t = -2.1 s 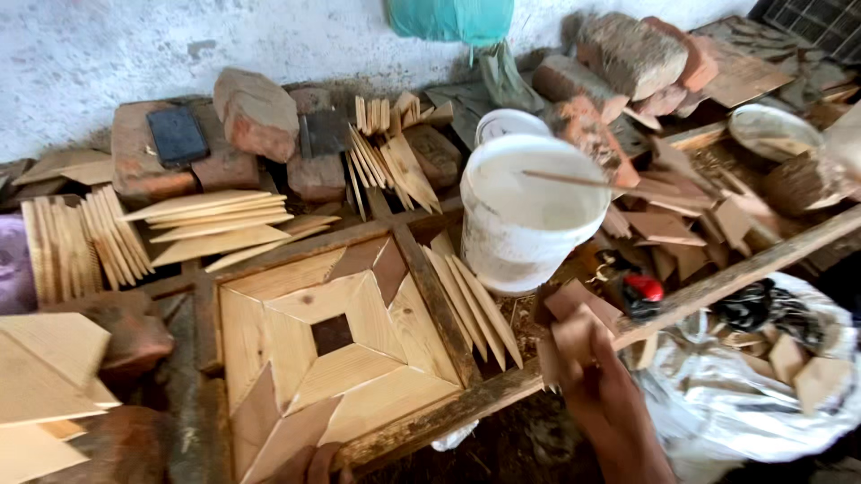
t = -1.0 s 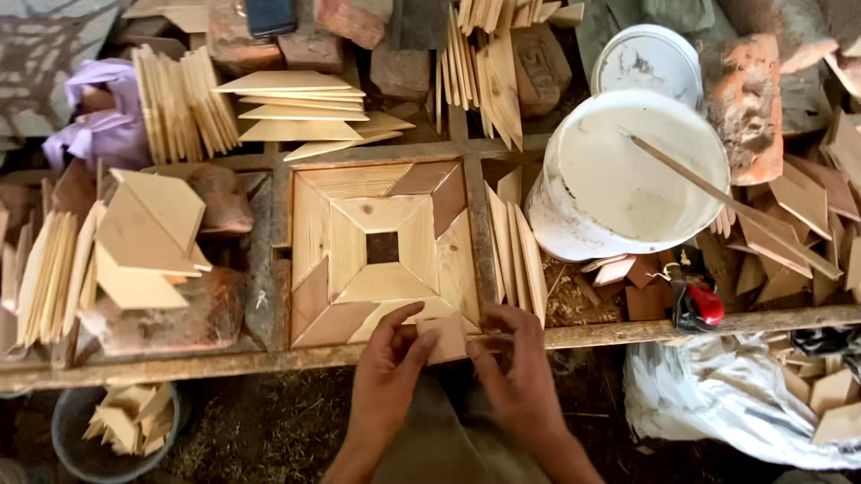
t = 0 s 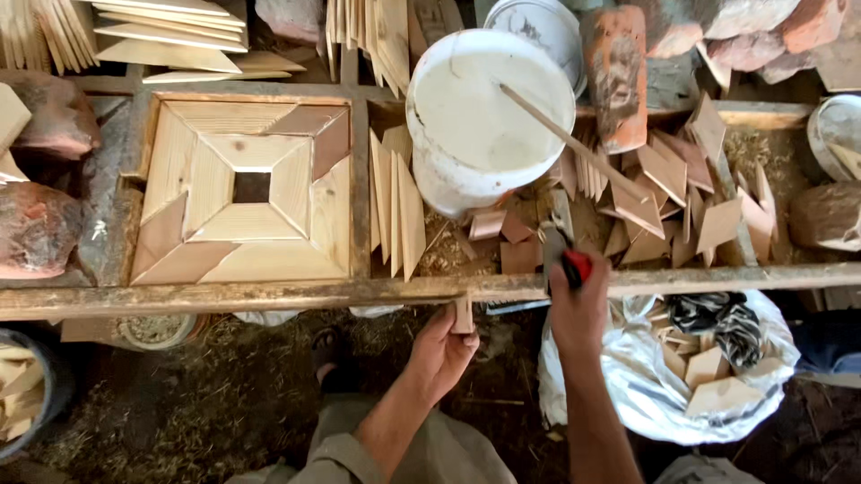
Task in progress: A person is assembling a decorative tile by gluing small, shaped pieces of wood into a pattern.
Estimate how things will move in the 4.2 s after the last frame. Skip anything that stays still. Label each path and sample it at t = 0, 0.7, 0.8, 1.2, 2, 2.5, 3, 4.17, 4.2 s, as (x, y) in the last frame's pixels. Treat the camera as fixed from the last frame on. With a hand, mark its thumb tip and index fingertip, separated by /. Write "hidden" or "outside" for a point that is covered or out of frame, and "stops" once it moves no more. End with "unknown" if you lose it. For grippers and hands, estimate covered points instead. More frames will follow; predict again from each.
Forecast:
red and black hand plane: (564, 259) (476, 320) (476, 358) (476, 327) (478, 286) (530, 328) (516, 335) (484, 293) (481, 305)
left hand: (445, 308)/(461, 298) (462, 324)/(468, 323) (452, 309)/(477, 324) (470, 334)/(476, 335) (453, 308)/(464, 311) (434, 318)/(475, 312) (460, 304)/(471, 300) (462, 307)/(480, 311) (457, 304)/(478, 307)
right hand: (556, 270)/(576, 254) (468, 344)/(483, 326) (469, 381)/(481, 372) (464, 350)/(485, 327) (475, 307)/(483, 289) (524, 338)/(541, 321) (504, 366)/(525, 345) (473, 324)/(484, 310) (473, 325)/(484, 312)

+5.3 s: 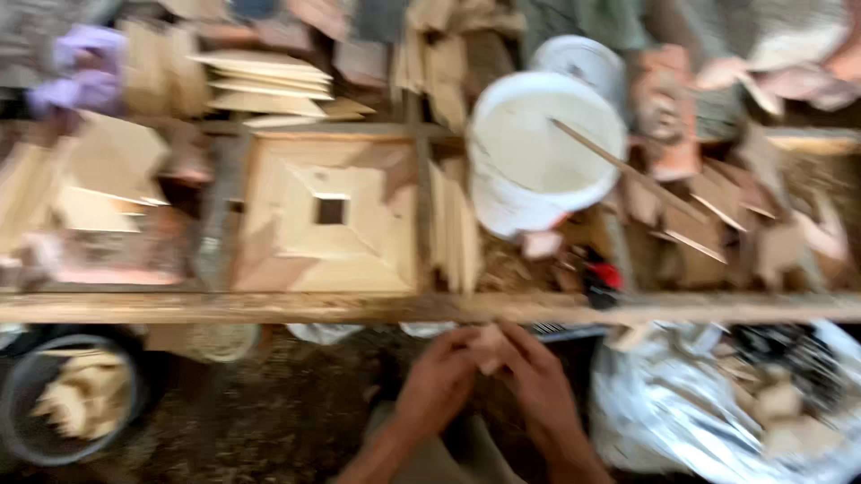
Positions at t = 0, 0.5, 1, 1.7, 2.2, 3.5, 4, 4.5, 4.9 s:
small square brown wood piece: (488, 347) (371, 285) (328, 202) (331, 200) (328, 193) (330, 194) (331, 203) (362, 269) (494, 369)
left hand: (468, 365)/(488, 357) (363, 280)/(358, 279) (300, 228)/(293, 218) (318, 210)/(319, 191) (312, 203)/(313, 184) (297, 226)/(300, 217) (288, 269)/(295, 261) (339, 283)/(356, 288) (486, 356)/(512, 366)
right hand: (497, 346)/(497, 321) (369, 300)/(391, 270) (331, 209)/(346, 198) (343, 211)/(349, 201) (352, 202)/(358, 187) (352, 194)/(348, 186) (334, 206)/(350, 197) (380, 266)/(389, 266) (522, 361)/(521, 355)

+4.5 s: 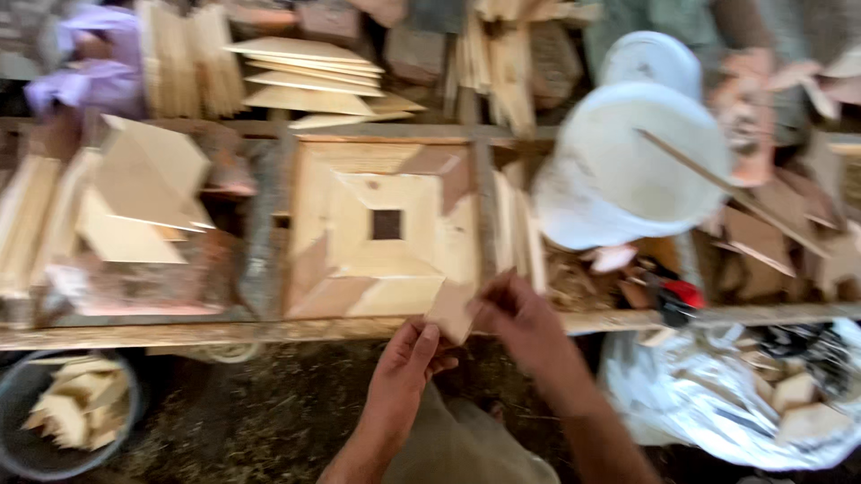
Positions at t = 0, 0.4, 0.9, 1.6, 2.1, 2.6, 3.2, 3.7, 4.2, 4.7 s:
small square brown wood piece: (452, 311) (601, 417) (604, 346) hidden hidden (589, 347) stops
red and black hand plane: (673, 292) (673, 292) (669, 303) (628, 359) (631, 389) (642, 326) (681, 382) (636, 395) (626, 329) (627, 395)
left hand: (431, 329)/(445, 331) (583, 397)/(606, 405) (594, 335)/(603, 352) (597, 348)/(606, 358) (580, 352)/(588, 369) (575, 335)/(593, 345) (583, 340)/(604, 345) (583, 337)/(597, 350) (577, 349)/(590, 356) (570, 384)/(598, 354)
right hand: (472, 307)/(481, 306) (643, 414)/(643, 410) (661, 314)/(690, 299) (629, 382)/(636, 366) (636, 414)/(650, 394) (632, 341)/(650, 327) (679, 406)/(695, 389) (637, 424)/(651, 408) (629, 352)/(634, 337) (627, 422)/(643, 403)

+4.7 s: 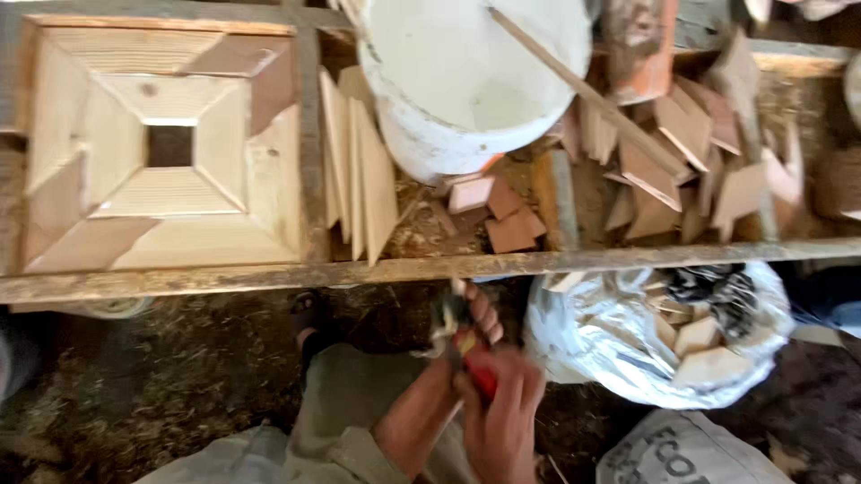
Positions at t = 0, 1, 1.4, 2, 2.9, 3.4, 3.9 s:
small square brown wood piece: (457, 288) hidden hidden (440, 320) (190, 264) (149, 108) (161, 113)
red and black hand plane: (467, 350) (477, 324) (471, 285) (551, 222) stops
left hand: (436, 334)/(470, 299) (440, 289)/(449, 272) (440, 282)/(460, 294) (431, 337)/(432, 336) (173, 270)/(173, 243) (101, 146)/(99, 130) (143, 133)/(143, 117)
right hand: (461, 382)/(482, 358) (471, 354)/(490, 334) (467, 312)/(486, 294) (463, 314)/(456, 286) (208, 276)/(233, 266) (156, 114)/(183, 112) (172, 126)/(184, 117)

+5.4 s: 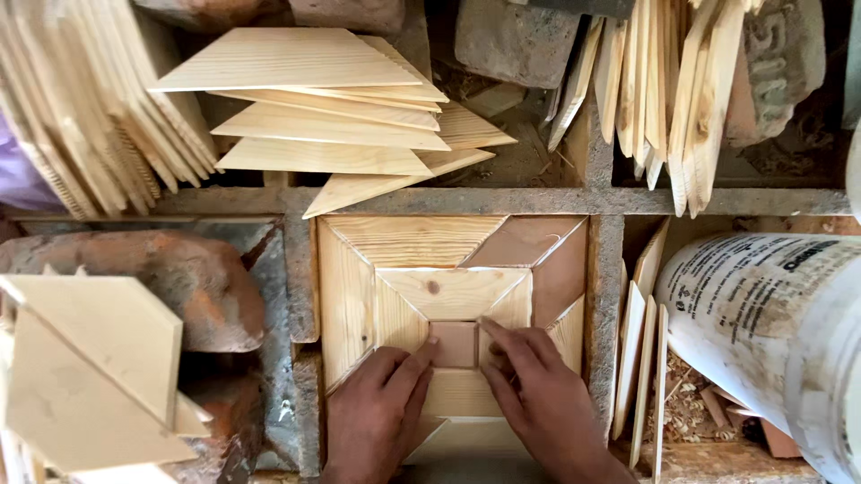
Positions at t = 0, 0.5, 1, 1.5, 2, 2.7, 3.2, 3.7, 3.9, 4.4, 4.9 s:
small square brown wood piece: (453, 344) (448, 348) outside outside outside hidden hidden outside (681, 476) (687, 453) outside
red and black hand plane: (857, 475) (857, 475) (857, 475) (857, 475) (818, 460) outside outside outside (726, 483) outside outside
left hand: (428, 368)/(435, 339) (395, 481)/(401, 449) outside outside outside (676, 478)/(697, 481) (671, 469)/(689, 468) outside (671, 456)/(680, 465) (673, 451)/(692, 448) outside
right hand: (488, 369)/(485, 319) (472, 362)/(472, 323) outside outside outside/(847, 474) outside outside outside outside outside outside

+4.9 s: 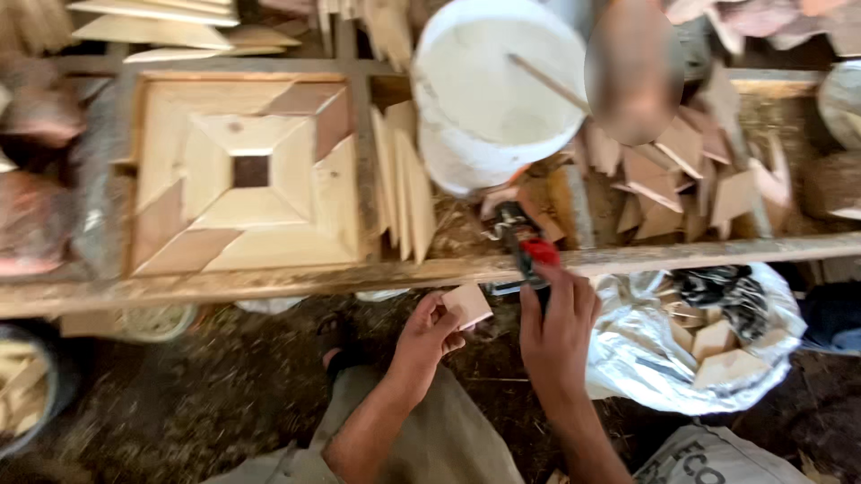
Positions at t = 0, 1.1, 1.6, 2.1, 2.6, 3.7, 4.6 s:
small square brown wood piece: (467, 305) (256, 172) (255, 158) (255, 155) (258, 156) (262, 167) (376, 322)
left hand: (456, 310)/(458, 291) (239, 225)/(230, 234) (238, 173)/(237, 160) (239, 167)/(240, 157) (238, 171)/(241, 158) (198, 219)/(202, 206) (365, 303)/(405, 301)
right hand: (527, 290)/(534, 272) (265, 177)/(286, 176) (271, 165)/(283, 169) (271, 172)/(273, 161) (283, 182)/(271, 164) (285, 161)/(281, 153) (399, 295)/(403, 288)

